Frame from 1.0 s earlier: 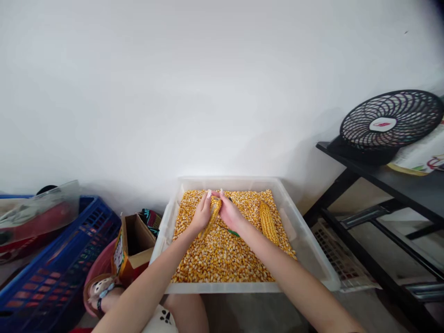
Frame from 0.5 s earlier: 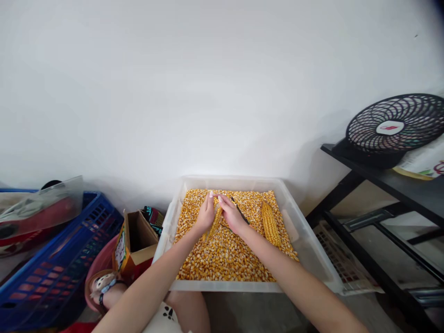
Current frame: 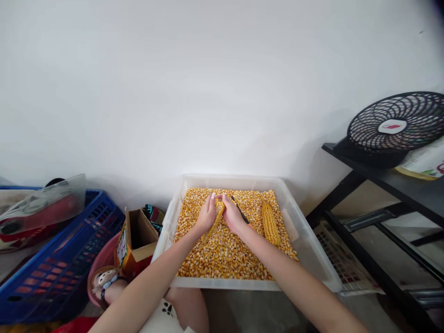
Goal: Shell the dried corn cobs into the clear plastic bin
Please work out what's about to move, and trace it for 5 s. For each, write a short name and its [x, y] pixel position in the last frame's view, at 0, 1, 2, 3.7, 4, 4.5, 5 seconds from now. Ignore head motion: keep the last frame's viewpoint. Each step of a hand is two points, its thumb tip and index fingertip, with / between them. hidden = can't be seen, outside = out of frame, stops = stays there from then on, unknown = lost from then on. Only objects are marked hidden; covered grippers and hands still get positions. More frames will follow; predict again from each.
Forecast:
right hand: [225, 195]/[216, 198] [218, 201]/[214, 199] [223, 197]/[215, 197] [219, 199]/[213, 198] stops

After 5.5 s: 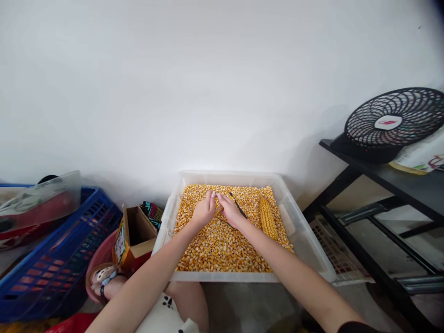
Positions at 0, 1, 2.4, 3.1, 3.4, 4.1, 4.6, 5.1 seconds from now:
left hand: [215, 196]/[217, 195] [215, 194]/[218, 197] [227, 211]/[226, 211] [223, 215]/[223, 212] stops
right hand: [217, 196]/[213, 196] [221, 195]/[217, 197] [224, 191]/[219, 189] [224, 192]/[219, 196] [224, 193]/[218, 196] [224, 195]/[217, 196] [222, 197]/[217, 196] [226, 192]/[218, 192]

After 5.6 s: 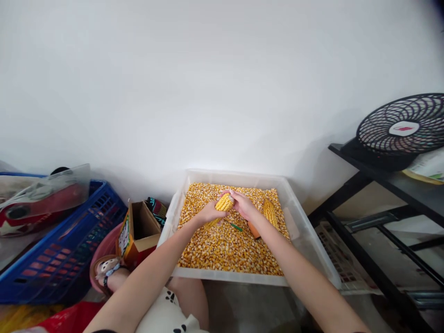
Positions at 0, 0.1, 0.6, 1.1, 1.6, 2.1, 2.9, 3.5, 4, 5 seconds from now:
left hand: [228, 215]/[227, 212] [228, 215]/[227, 211] [224, 215]/[225, 203] [225, 213]/[226, 207] [229, 213]/[224, 196] [227, 215]/[223, 199] [228, 217]/[227, 196] [228, 213]/[223, 203] [227, 210]/[221, 198] [223, 213]/[223, 204]
right hand: [230, 191]/[223, 192] [229, 192]/[223, 193] [227, 192]/[223, 194] [230, 193]/[224, 190] [230, 191]/[225, 192] [229, 194]/[225, 192] [229, 196]/[224, 194] [230, 195]/[229, 201] [234, 189]/[229, 196] [229, 193]/[222, 196]

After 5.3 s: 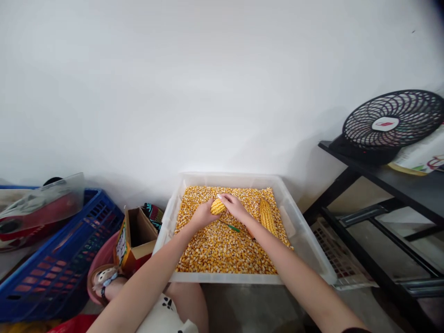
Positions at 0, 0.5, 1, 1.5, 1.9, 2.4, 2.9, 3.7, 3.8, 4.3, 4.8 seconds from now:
yellow dried corn cob: [216, 207] [216, 207] [216, 206] [213, 199] [211, 199] [211, 200] [211, 200] [211, 202] stops
left hand: [218, 215]/[218, 205] [216, 215]/[217, 205] [216, 215]/[215, 204] [210, 206]/[213, 193] [208, 205]/[213, 194] [209, 205]/[213, 195] [210, 204]/[214, 196] [210, 206]/[213, 201] [210, 207]/[212, 200] [212, 209]/[213, 201] [213, 210]/[212, 201]
right hand: [221, 196]/[217, 198] [223, 195]/[217, 199] [223, 194]/[217, 198] [228, 188]/[219, 192] [222, 194]/[217, 192] [223, 193]/[218, 193] [222, 194]/[218, 194] [225, 193]/[220, 196] [225, 192]/[219, 195] [223, 195]/[218, 194] [221, 198]/[217, 195]

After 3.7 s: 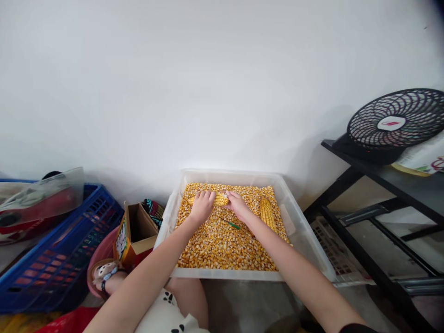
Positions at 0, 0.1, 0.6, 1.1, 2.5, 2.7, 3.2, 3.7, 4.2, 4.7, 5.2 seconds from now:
yellow dried corn cob: [212, 199] [212, 199] [215, 200] [214, 201] [215, 203] [216, 204] [216, 202] [216, 204] stops
left hand: [211, 203]/[213, 198] [211, 204]/[213, 198] [212, 206]/[213, 198] [214, 207]/[212, 198] [214, 211]/[214, 201] [215, 212]/[214, 201] [216, 212]/[214, 201] [218, 213]/[217, 201] [217, 217]/[220, 206] stops
right hand: [226, 190]/[221, 193] [226, 189]/[220, 192] [224, 192]/[219, 191] [222, 195]/[218, 192] [222, 195]/[218, 197] [222, 196]/[217, 197] [225, 191]/[219, 195] [222, 194]/[217, 196] stops

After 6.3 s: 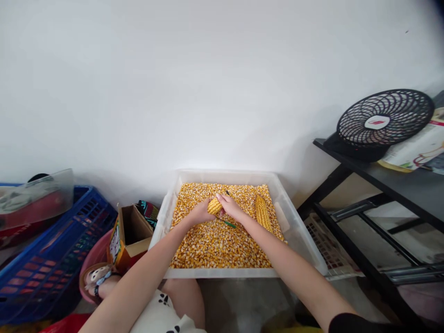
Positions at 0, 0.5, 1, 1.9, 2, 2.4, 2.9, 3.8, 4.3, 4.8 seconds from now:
left hand: [213, 217]/[214, 206] [213, 216]/[214, 204] [213, 216]/[214, 205] [218, 214]/[215, 202] [218, 214]/[214, 204] [219, 214]/[217, 205] [220, 213]/[219, 205] [220, 210]/[220, 209] [219, 205]/[219, 209] [213, 197]/[218, 206]

